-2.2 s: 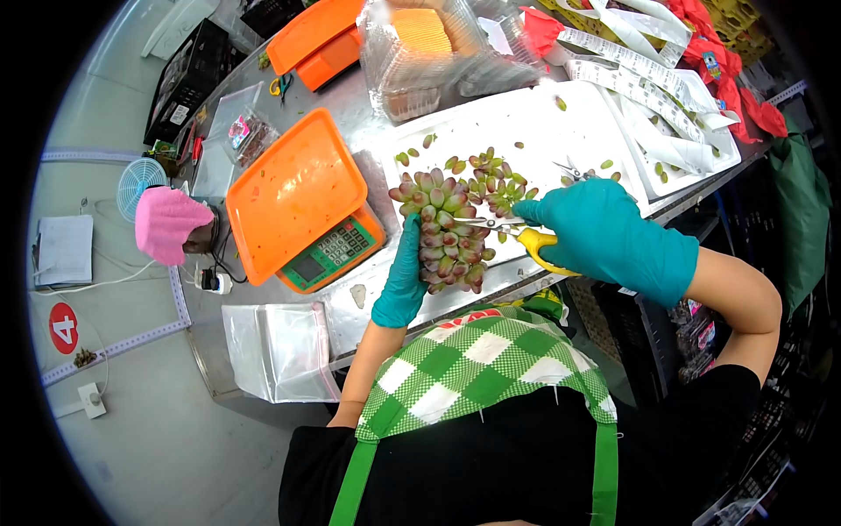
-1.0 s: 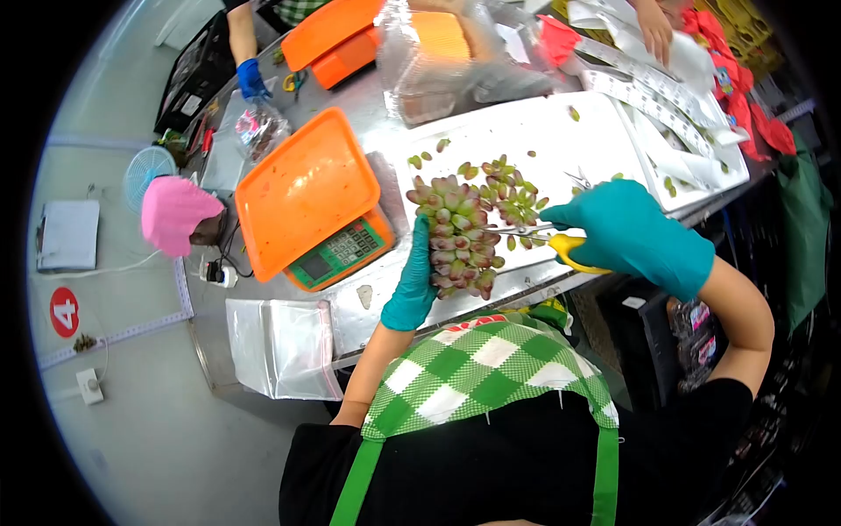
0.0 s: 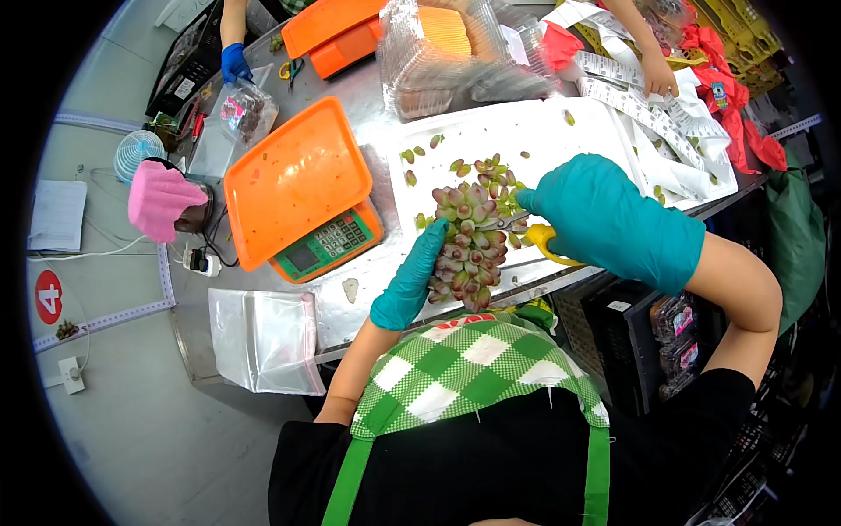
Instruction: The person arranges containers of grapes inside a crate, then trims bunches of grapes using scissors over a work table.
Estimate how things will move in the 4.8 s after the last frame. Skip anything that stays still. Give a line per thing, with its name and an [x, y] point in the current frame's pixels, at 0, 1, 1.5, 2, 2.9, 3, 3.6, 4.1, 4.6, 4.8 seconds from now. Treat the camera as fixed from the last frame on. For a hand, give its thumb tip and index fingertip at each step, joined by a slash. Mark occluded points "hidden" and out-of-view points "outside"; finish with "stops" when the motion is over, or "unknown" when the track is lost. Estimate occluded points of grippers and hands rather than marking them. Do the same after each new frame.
bunch of red-green grapes: [469, 245] [440, 233] [438, 214] [453, 220] [446, 232] [445, 230] [387, 258] [324, 272] stops
yellow and teal handled scissors: [523, 227] [527, 181] [509, 215] [508, 218] stops
clear clamshell box of grapes with pink label: [246, 113] [246, 113] [246, 113] [246, 113] [246, 113] [246, 113] [246, 113] outside outside outside
left hand: [441, 219]/[473, 222] [395, 205]/[444, 198] [382, 192]/[434, 178] [410, 188]/[450, 188] [412, 206]/[453, 200] [411, 205]/[451, 198] [335, 244]/[391, 219] [278, 275]/[325, 234] [281, 284]/[322, 244] [280, 283]/[323, 242]
right hand: [561, 237]/[540, 205] [534, 196]/[526, 170] [510, 232]/[522, 208] [460, 214]/[469, 177] [463, 180]/[466, 179] [479, 167]/[482, 168] outside/[340, 0] outside outside outside

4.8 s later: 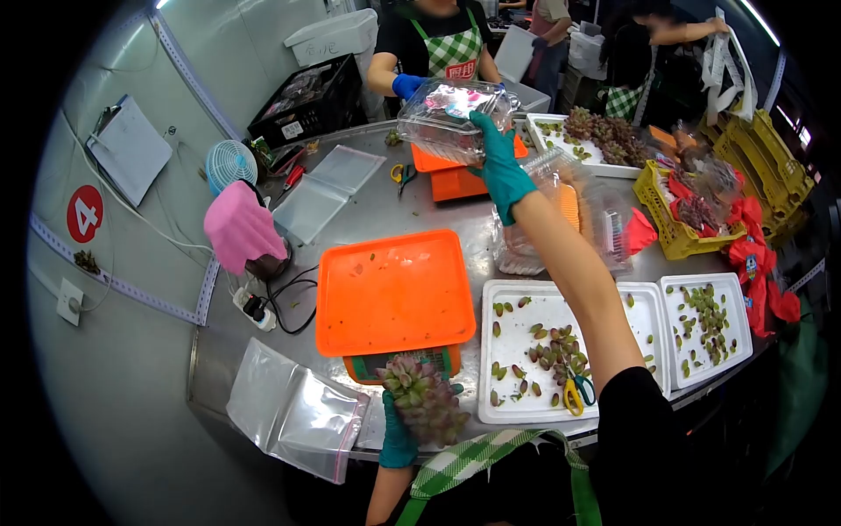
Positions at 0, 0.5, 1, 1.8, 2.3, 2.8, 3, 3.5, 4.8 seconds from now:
bunch of red-green grapes: [424, 398] [450, 398] [499, 464] outside outside outside outside [499, 435] [532, 395]
clear clamshell box of grapes with pink label: [456, 118] [665, 294] outside outside outside hidden hidden hidden hidden
left hand: [381, 391]/[424, 366] [411, 386]/[443, 358] [507, 430]/[537, 456] outside outside outside [527, 514]/[552, 512] [481, 410]/[514, 407] [519, 373]/[534, 371]
right hand: [474, 113]/[497, 121] [659, 320]/[638, 283] outside outside outside outside outside [571, 397]/[586, 376] [588, 400]/[587, 365]

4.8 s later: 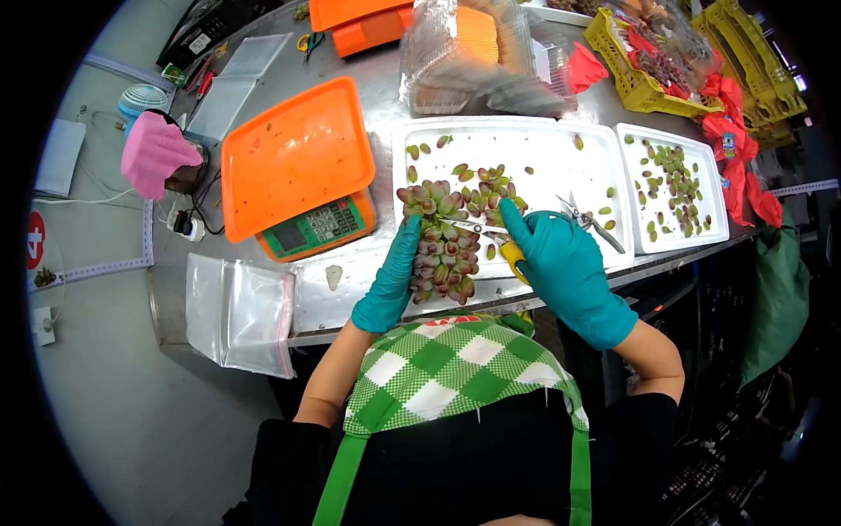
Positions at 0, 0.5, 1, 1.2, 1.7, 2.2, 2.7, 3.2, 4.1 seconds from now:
bunch of red-green grapes: [442, 242] [443, 249] [447, 247] [449, 247] [451, 248] [459, 257] [465, 264] [473, 254] [488, 245]
yellow and teal handled scissors: [501, 239] [502, 249] [497, 239] [496, 236] [503, 240] [521, 260] [527, 260] [526, 249] [529, 242]
left hand: [414, 214]/[446, 213] [414, 220]/[451, 222] [421, 216]/[458, 220] [423, 217]/[459, 220] [427, 218]/[458, 220] [437, 231]/[460, 229] [444, 238]/[469, 238] [447, 221]/[480, 231] [472, 215]/[494, 218]
right hand: [519, 249]/[506, 200] [516, 264]/[503, 214] [521, 243]/[507, 201] [523, 238]/[507, 200] [534, 242]/[511, 206] [538, 270]/[533, 242] [540, 269]/[523, 241] [545, 260]/[526, 224] [554, 250]/[550, 212]

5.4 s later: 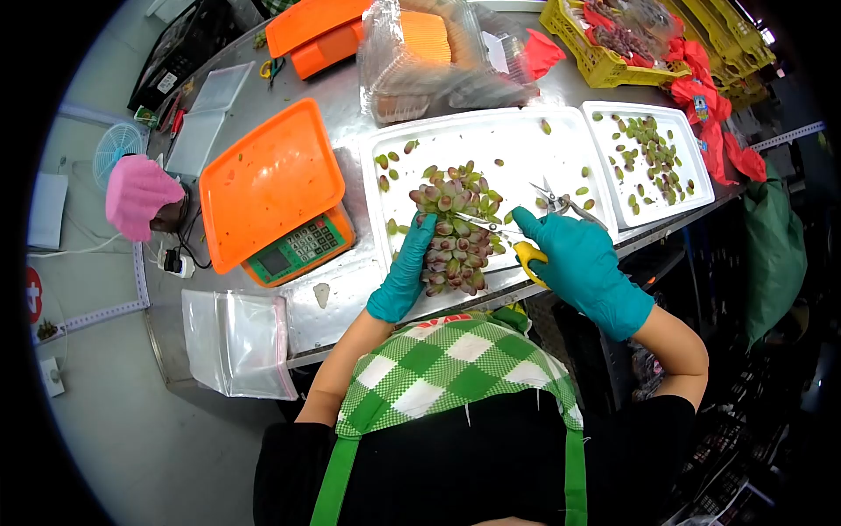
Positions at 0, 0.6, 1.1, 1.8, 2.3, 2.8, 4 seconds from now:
bunch of red-green grapes: [453, 237] [449, 236] [454, 233] [409, 238] [405, 217] [403, 234] [372, 223]
yellow and teal handled scissors: [515, 239] [517, 238] [499, 215] [468, 203] [471, 219] [472, 214] [476, 265]
left hand: [429, 216]/[450, 209] [416, 212]/[451, 209] [429, 209]/[445, 201] [349, 210]/[412, 184] [360, 208]/[411, 189] [350, 205]/[405, 178] [354, 208]/[384, 184]
right hand: [524, 255]/[518, 215] [530, 256]/[518, 209] [484, 229]/[481, 208] [459, 217]/[461, 189] [467, 236]/[466, 203] [461, 234]/[465, 197] [492, 273]/[485, 241]

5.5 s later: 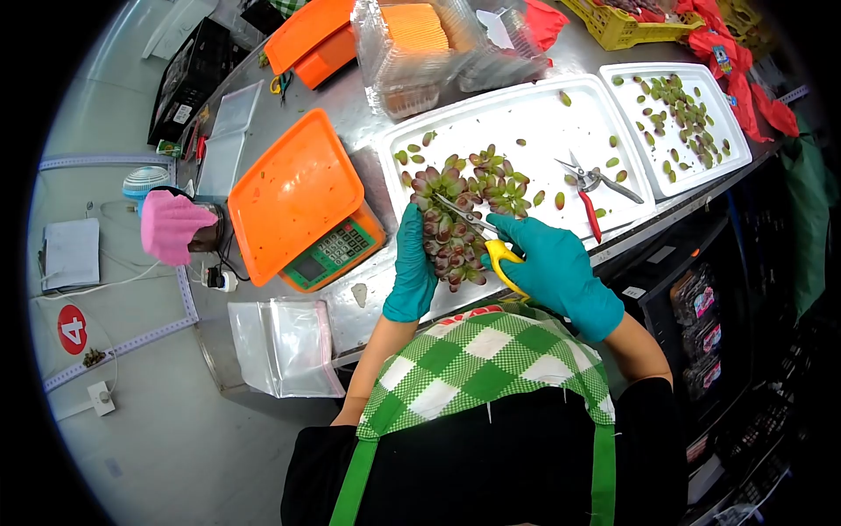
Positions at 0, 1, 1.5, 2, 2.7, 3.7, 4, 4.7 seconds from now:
bunch of red-green grapes: [449, 227] [458, 231] [462, 235] [463, 237] [482, 216] [432, 221] [443, 221] [446, 220]
yellow and teal handled scissors: [490, 239] [501, 241] [498, 257] [500, 249] [519, 197] [526, 242] [521, 242] [514, 235]
left hand: [408, 205]/[435, 188] [425, 209]/[446, 197] [433, 212]/[450, 203] [430, 213]/[453, 203] [423, 193]/[452, 184] [376, 207]/[428, 177] [393, 206]/[433, 183] [385, 199]/[437, 178]
right hand: [496, 259]/[492, 217] [493, 258]/[498, 230] [490, 271]/[489, 271] [495, 274]/[502, 246] [510, 202]/[494, 192] [547, 252]/[520, 213] [559, 228]/[521, 197] [541, 228]/[512, 197]

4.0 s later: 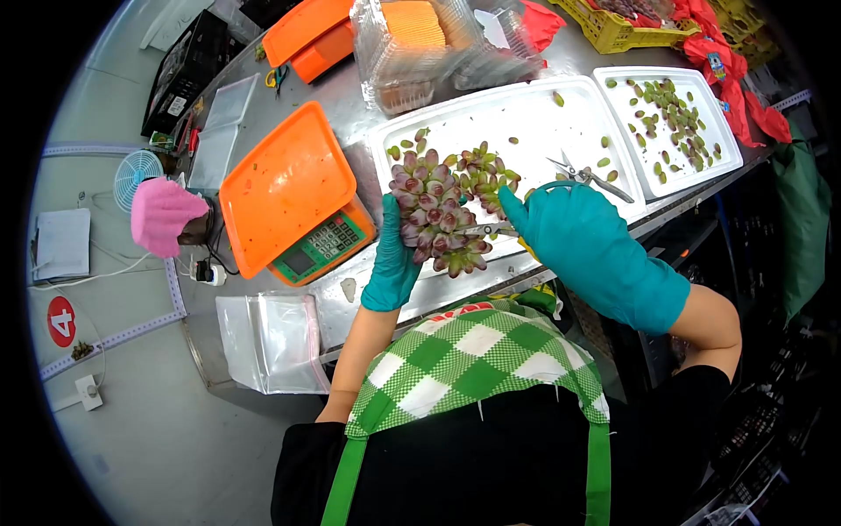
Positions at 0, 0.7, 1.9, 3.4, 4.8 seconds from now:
bunch of red-green grapes: [435, 213] [438, 212] [432, 222] [422, 234] [433, 230]
yellow and teal handled scissors: [514, 233] [507, 227] [511, 246] [508, 256] [499, 228]
left hand: [386, 197]/[426, 176] [378, 190]/[430, 172] [364, 206]/[433, 176] [348, 225]/[423, 177] [371, 201]/[434, 179]
right hand: [552, 220]/[514, 189] [533, 220]/[506, 190] [514, 268]/[504, 213] [541, 262]/[517, 221] [527, 226]/[500, 198]

